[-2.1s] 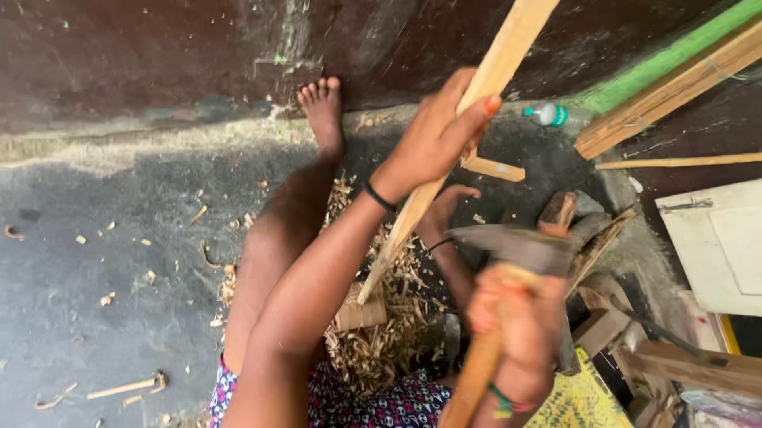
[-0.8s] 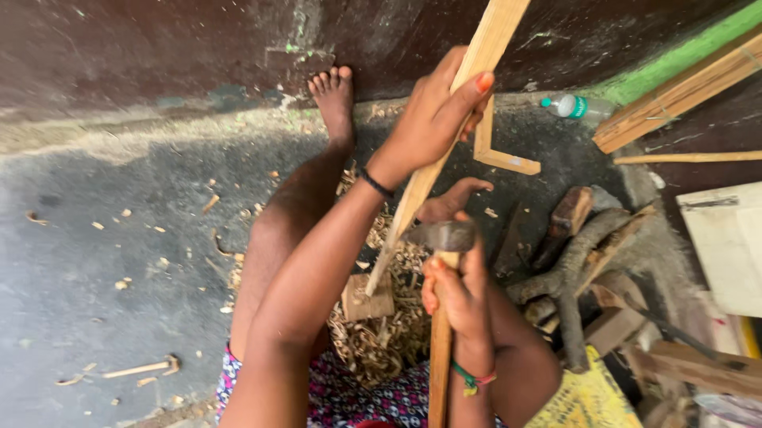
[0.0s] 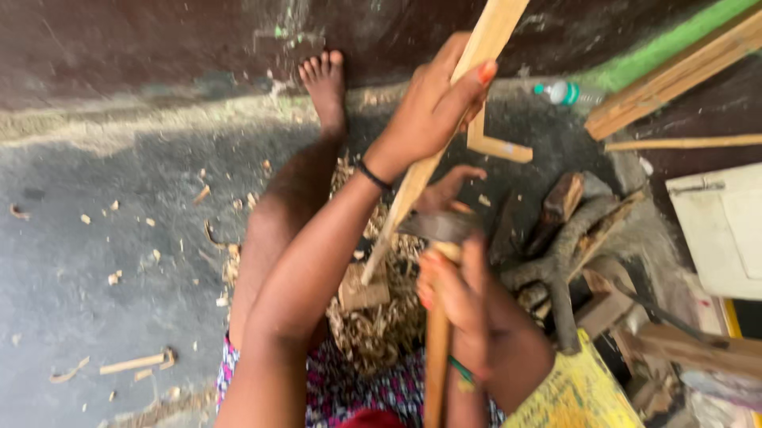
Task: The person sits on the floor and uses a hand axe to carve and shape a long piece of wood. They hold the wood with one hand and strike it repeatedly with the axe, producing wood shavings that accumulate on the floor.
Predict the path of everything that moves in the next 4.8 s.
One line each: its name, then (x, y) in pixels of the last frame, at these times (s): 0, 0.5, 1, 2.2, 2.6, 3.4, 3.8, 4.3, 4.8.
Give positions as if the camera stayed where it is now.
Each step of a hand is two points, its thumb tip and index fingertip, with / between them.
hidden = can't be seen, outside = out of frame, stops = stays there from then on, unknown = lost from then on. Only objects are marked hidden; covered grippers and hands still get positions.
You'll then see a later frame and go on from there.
hand axe with wooden handle: (438, 321) (416, 307) (525, 354) (425, 312) (479, 350) (452, 332) (469, 341) (427, 320) (467, 345)
left hand: (491, 67)/(489, 56) (507, 71)/(504, 52) (484, 55)/(479, 23) (471, 56)/(468, 54) (512, 67)/(509, 34) (509, 66)/(502, 14) (497, 70)/(495, 53) (507, 69)/(504, 32) (502, 71)/(497, 18)
right hand: (439, 258)/(462, 220) (416, 249)/(419, 231) (530, 291)/(572, 238) (423, 250)/(449, 206) (499, 279)/(499, 261) (438, 256)/(443, 247) (477, 271)/(488, 241) (423, 255)/(442, 219) (465, 262)/(483, 224)

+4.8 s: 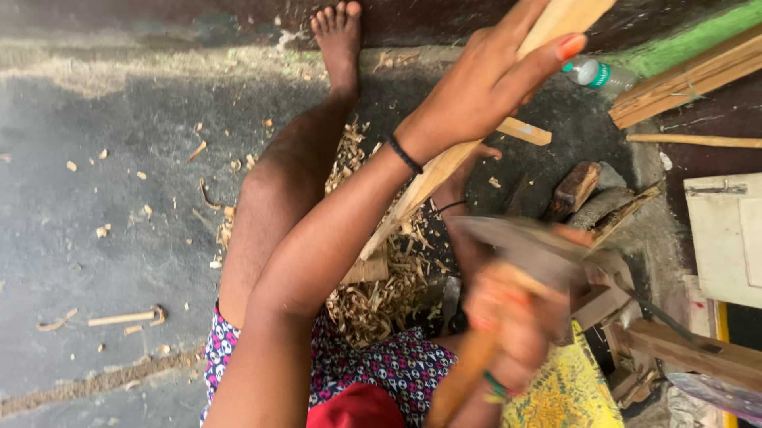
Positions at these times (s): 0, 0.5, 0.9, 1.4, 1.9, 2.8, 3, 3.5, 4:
long tapered wooden stick: (446, 164) (453, 176) (453, 163) (452, 172) (454, 169) (446, 156) (452, 157) (442, 153) (436, 148)
hand axe with wooden handle: (481, 348) (480, 331) (421, 309) (526, 368) (473, 337) (531, 348) (428, 310) (514, 338) (429, 301)
left hand: (564, 55)/outside (581, 68)/(581, 14) (590, 71)/(580, 16) (583, 68)/(580, 28) (581, 57)/(580, 17) (562, 42)/outside (571, 35)/outside (557, 35)/outside (537, 21)/outside
right hand: (487, 262)/(509, 222) (496, 262)/(515, 224) (421, 245)/(440, 209) (531, 305)/(569, 249) (497, 267)/(502, 247) (539, 289)/(530, 281) (417, 240)/(422, 226) (546, 290)/(543, 266) (429, 236)/(446, 203)

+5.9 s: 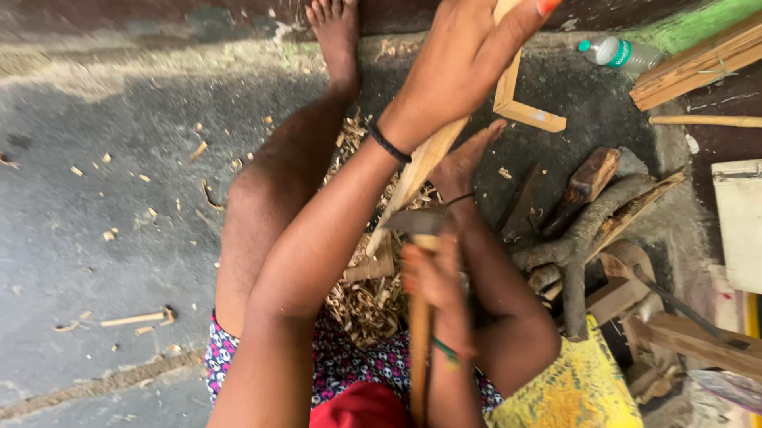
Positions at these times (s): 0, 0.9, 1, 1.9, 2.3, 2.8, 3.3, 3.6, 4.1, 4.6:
long tapered wooden stick: hidden (432, 119) (435, 122) (438, 128) (510, 147) (478, 162) (447, 151) (452, 159) (452, 165) (459, 172)
hand axe with wooden handle: (420, 311) (406, 306) (410, 306) (419, 306) (399, 307) (412, 313) (448, 318) (492, 356) (498, 357) (458, 318)
right hand: (416, 246)/(441, 208) (388, 253)/(402, 225) (389, 253)/(405, 224) (391, 249)/(402, 236) (384, 253)/(401, 231) (386, 251)/(394, 238) (441, 256)/(452, 234) (525, 282)/(555, 210) (532, 276)/(586, 200) (471, 243)/(472, 239)

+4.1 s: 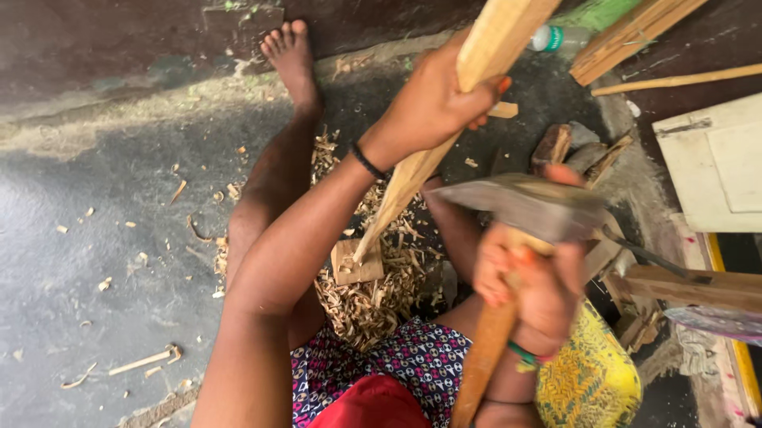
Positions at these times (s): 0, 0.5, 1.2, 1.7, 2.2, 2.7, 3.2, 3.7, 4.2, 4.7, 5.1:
long tapered wooden stick: (425, 160) (433, 165) (426, 167) (423, 160) (422, 173) (418, 169) (415, 159) (404, 159) (411, 161) stops
hand axe with wooden handle: (497, 321) (458, 300) (462, 305) (441, 297) (495, 335) (498, 314) (442, 288) (470, 212) (512, 321) (440, 296) (509, 335)
left hand: (494, 84)/(508, 42) (518, 104)/(528, 59) (499, 96)/(504, 68) (488, 84)/(498, 50) (495, 101)/(508, 60) (488, 91)/(501, 49) (467, 83)/(480, 46) (476, 71)/(480, 39) (468, 83)/(481, 41) (470, 81)/(479, 52) (478, 86)/(490, 49)
right hand: (511, 243)/(545, 169) (457, 229)/(458, 225) (468, 231)/(485, 177) (437, 220)/(446, 176) (484, 250)/(498, 202) (511, 240)/(543, 176) (427, 220)/(431, 219) (416, 193)/(424, 152) (532, 250)/(577, 172) (423, 221)/(433, 173) (517, 265)/(549, 212)

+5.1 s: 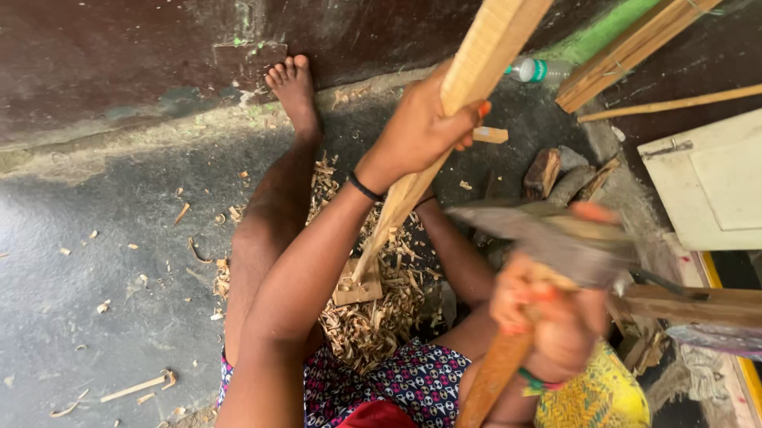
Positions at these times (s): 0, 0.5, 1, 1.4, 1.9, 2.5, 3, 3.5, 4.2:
long tapered wooden stick: (414, 183) (415, 196) (421, 189) (415, 188) (414, 187) (417, 188) (413, 165) (409, 177) (407, 183)
hand axe with wooden handle: (510, 347) (472, 344) (438, 318) (530, 359) (439, 326) (420, 327) (488, 343) (484, 339) (470, 327)
left hand: (473, 113)/(483, 80) (472, 123)/(484, 101) (480, 116)/(487, 84) (478, 112)/(487, 84) (478, 107)/(485, 78) (473, 102)/(487, 53) (471, 87)/(480, 52) (452, 97)/(461, 72) (445, 93)/(457, 54)
right hand: (514, 279)/(544, 228) (474, 275)/(497, 228) (424, 246)/(437, 202) (558, 305)/(611, 226) (432, 255)/(452, 210) (406, 256)/(415, 225) (478, 266)/(485, 254) (432, 194)/(452, 171) (462, 249)/(476, 211)

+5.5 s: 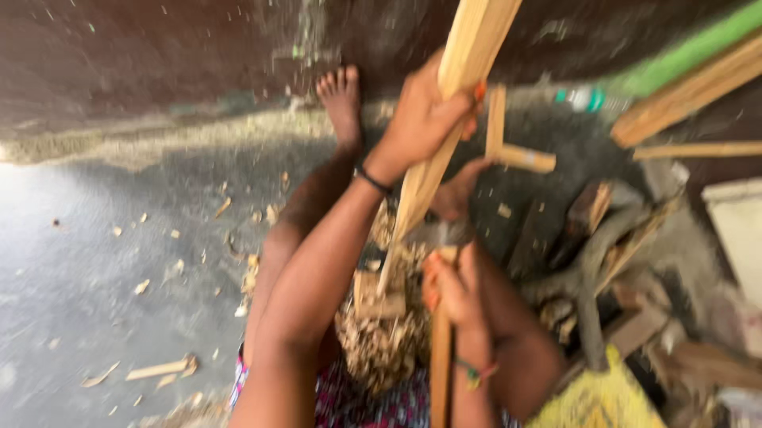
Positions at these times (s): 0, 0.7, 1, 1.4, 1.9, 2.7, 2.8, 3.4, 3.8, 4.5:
hand axe with wooden handle: (442, 327) (423, 337) (494, 328) (426, 323) (492, 359) (476, 350) (437, 332) (475, 354) (453, 332) (451, 336)
left hand: (466, 89)/(479, 55) (483, 86)/(492, 48) (479, 78)/(488, 50) (473, 79)/(482, 49) (489, 86)/(495, 66) (502, 91)/(510, 46) (502, 97)/(515, 50) (492, 90)/(500, 62) (488, 90)/(498, 61) (502, 97)/(510, 65)
right hand: (435, 250)/(442, 231) (417, 262)/(423, 241) (515, 264)/(548, 213) (416, 251)/(423, 234) (499, 288)/(520, 250) (485, 279)/(504, 258) (427, 260)/(433, 263) (453, 266)/(474, 228) (448, 256)/(468, 215) (445, 262)/(458, 220)

